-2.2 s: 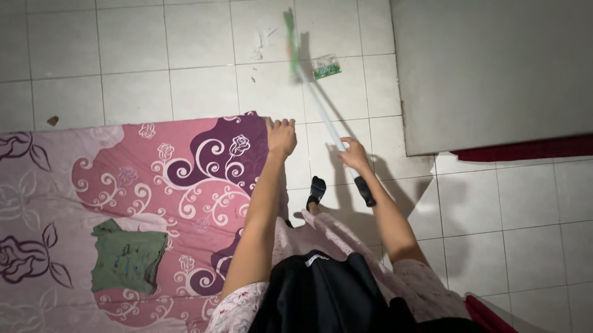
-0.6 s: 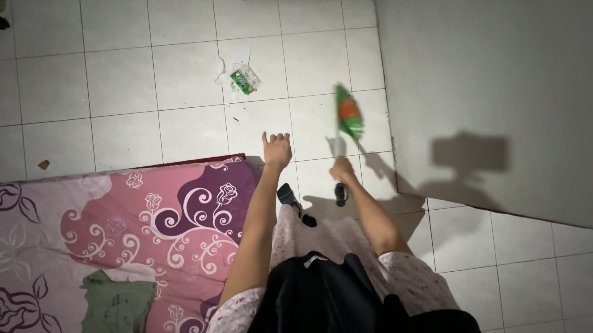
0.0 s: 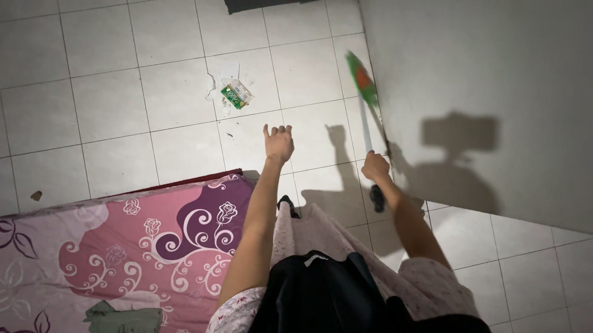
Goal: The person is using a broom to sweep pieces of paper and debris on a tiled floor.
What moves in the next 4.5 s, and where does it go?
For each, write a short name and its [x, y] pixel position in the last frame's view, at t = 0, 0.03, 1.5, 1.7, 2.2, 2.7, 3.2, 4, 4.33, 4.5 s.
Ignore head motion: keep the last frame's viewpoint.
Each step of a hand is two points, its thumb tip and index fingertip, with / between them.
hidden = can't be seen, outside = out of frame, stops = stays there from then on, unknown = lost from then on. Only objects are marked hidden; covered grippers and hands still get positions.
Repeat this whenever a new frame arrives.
green and orange broom with white handle: [364, 120] [366, 122] [354, 49] [351, 58] [354, 28] [295, 26] [338, 12] [299, 25] [336, 40] [302, 52]
left hand: [286, 139]/[288, 130] [285, 139]/[287, 130] [287, 76]/[288, 65] [286, 75]/[287, 66] [288, 57]/[288, 47] [279, 60]/[277, 51] [271, 61]/[269, 53] [259, 70]/[256, 61] [258, 83]/[254, 75] [261, 85]/[257, 75]
right hand: [368, 166]/[372, 155] [365, 165]/[368, 157] [363, 101]/[368, 85] [347, 98]/[355, 85] [368, 73]/[368, 65] [336, 64]/[327, 51] [342, 48]/[343, 45] [338, 66]/[331, 50] [333, 77]/[336, 71] [305, 89]/[307, 87]

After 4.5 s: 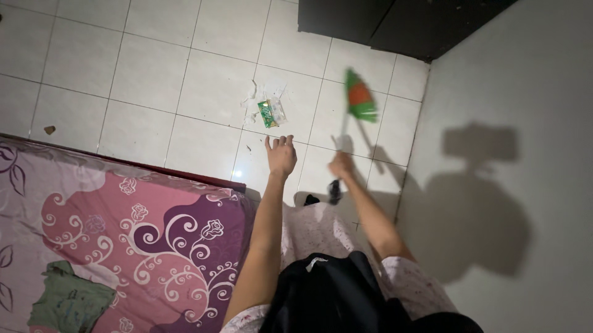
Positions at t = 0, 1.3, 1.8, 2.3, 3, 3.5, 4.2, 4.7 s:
green and orange broom with white handle: [347, 125] [305, 148] [274, 185] [322, 186] [278, 169] [237, 215] [230, 229] [259, 205]
left hand: [291, 149]/[291, 137] [245, 195]/[246, 184] [234, 213]/[232, 201] [233, 218]/[234, 205] [226, 229]/[226, 214] [216, 239]/[213, 225] [206, 245]/[200, 232] [192, 240]/[187, 227]
right hand: [334, 162]/[337, 158] [331, 200]/[332, 180] [281, 216]/[282, 210] [323, 226]/[327, 220] [310, 217]/[313, 199] [251, 233]/[250, 232] [239, 241]/[239, 241] [261, 242]/[266, 231]

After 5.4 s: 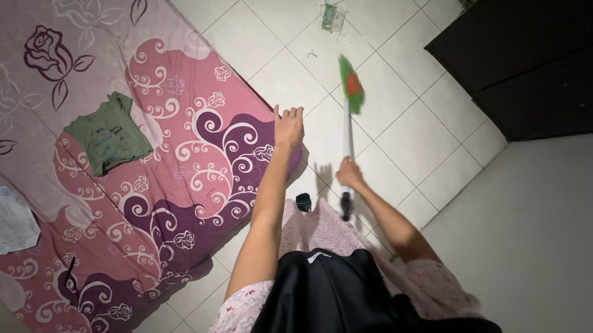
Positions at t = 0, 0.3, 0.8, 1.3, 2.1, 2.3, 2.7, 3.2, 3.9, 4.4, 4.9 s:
green and orange broom with white handle: [347, 128] [300, 132] [347, 130] [352, 90] [375, 75] [407, 57] [451, 80] [428, 3] outside outside outside
left hand: [296, 124]/[300, 109] [293, 126]/[294, 111] [301, 119]/[305, 107] [328, 100]/[333, 90] [362, 77]/[367, 65] [375, 67]/[380, 56] [379, 59]/[385, 45] [408, 6]/outside outside outside outside
right hand: [340, 170]/[349, 157] [305, 152]/[306, 147] [331, 164]/[338, 162] [368, 137]/[370, 126] [386, 102]/[387, 100] [431, 100]/[426, 89] [435, 106]/[434, 105] [457, 51]/[451, 42] [460, 19]/[457, 5] outside outside

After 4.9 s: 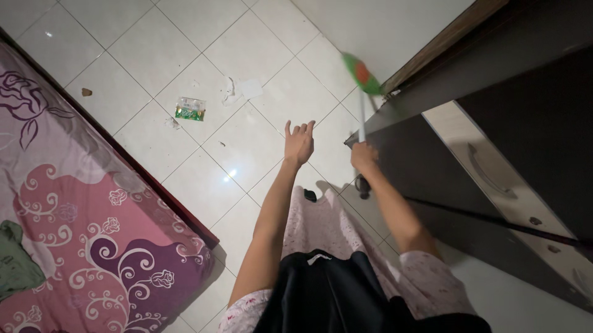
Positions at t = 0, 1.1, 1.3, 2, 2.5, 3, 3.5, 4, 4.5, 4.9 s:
green and orange broom with white handle: [361, 116] [342, 129] [359, 121] [361, 124] [337, 122] [342, 108] [344, 122] [325, 117] [298, 148] [323, 154]
left hand: [307, 137]/[312, 121] [291, 149]/[295, 133] [293, 155]/[297, 140] [282, 163]/[286, 148] [286, 150]/[290, 135] [282, 146]/[285, 133] [285, 148]/[288, 133] [275, 156]/[278, 141] [264, 174]/[267, 159] [255, 180]/[257, 164]
right hand: [358, 154]/[359, 151] [363, 171]/[360, 163] [353, 164]/[357, 160] [351, 164]/[356, 159] [357, 170]/[356, 155] [344, 145]/[346, 138] [335, 149]/[338, 147] [342, 166]/[342, 148] [311, 180]/[311, 172] [319, 193]/[318, 179]

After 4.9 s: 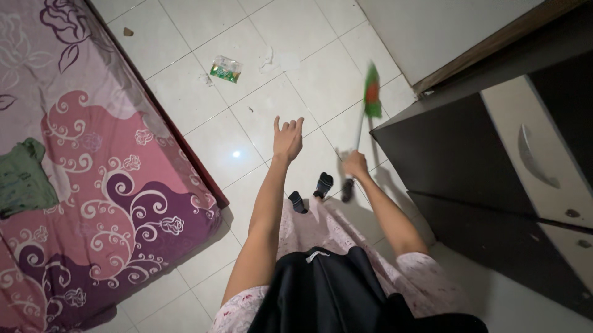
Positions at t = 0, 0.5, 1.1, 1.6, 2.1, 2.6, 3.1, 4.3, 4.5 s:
green and orange broom with white handle: [361, 125] [316, 100] [302, 107] [378, 54] [331, 44] [386, 20] outside outside outside
left hand: [295, 132]/[301, 117] [278, 131]/[282, 115] [285, 113]/[289, 98] [308, 68]/[311, 52] [313, 57]/[315, 42] [320, 30]/[324, 16] outside outside outside
right hand: [349, 162]/[350, 149] [342, 146]/[343, 131] [317, 130]/[317, 127] [378, 93]/[382, 90] [349, 71]/[349, 68] [388, 55]/[388, 57] [382, 21]/[380, 12] outside outside

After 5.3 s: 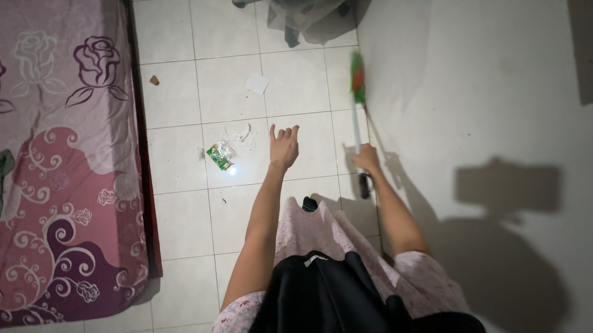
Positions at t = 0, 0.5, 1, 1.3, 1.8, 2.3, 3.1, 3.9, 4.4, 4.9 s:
green and orange broom with white handle: [357, 120] [332, 109] [295, 133] [285, 108] [301, 167] [281, 135] [262, 151] [248, 141] [257, 223] [262, 209]
left hand: [291, 141]/[296, 126] [279, 141]/[282, 126] [257, 154]/[255, 139] [249, 156]/[248, 142] [236, 177]/[233, 162] [228, 194]/[224, 179] [220, 212]/[215, 198] [230, 212]/[219, 200] [234, 235]/[219, 228] [230, 259]/[216, 253]
right hand: [353, 157]/[355, 154] [361, 156]/[362, 142] [293, 155]/[298, 154] [313, 139]/[313, 135] [294, 191]/[299, 188] [313, 173]/[314, 165] [292, 185]/[293, 173] [291, 169]/[291, 166] [295, 215]/[298, 214] [294, 199]/[285, 192]

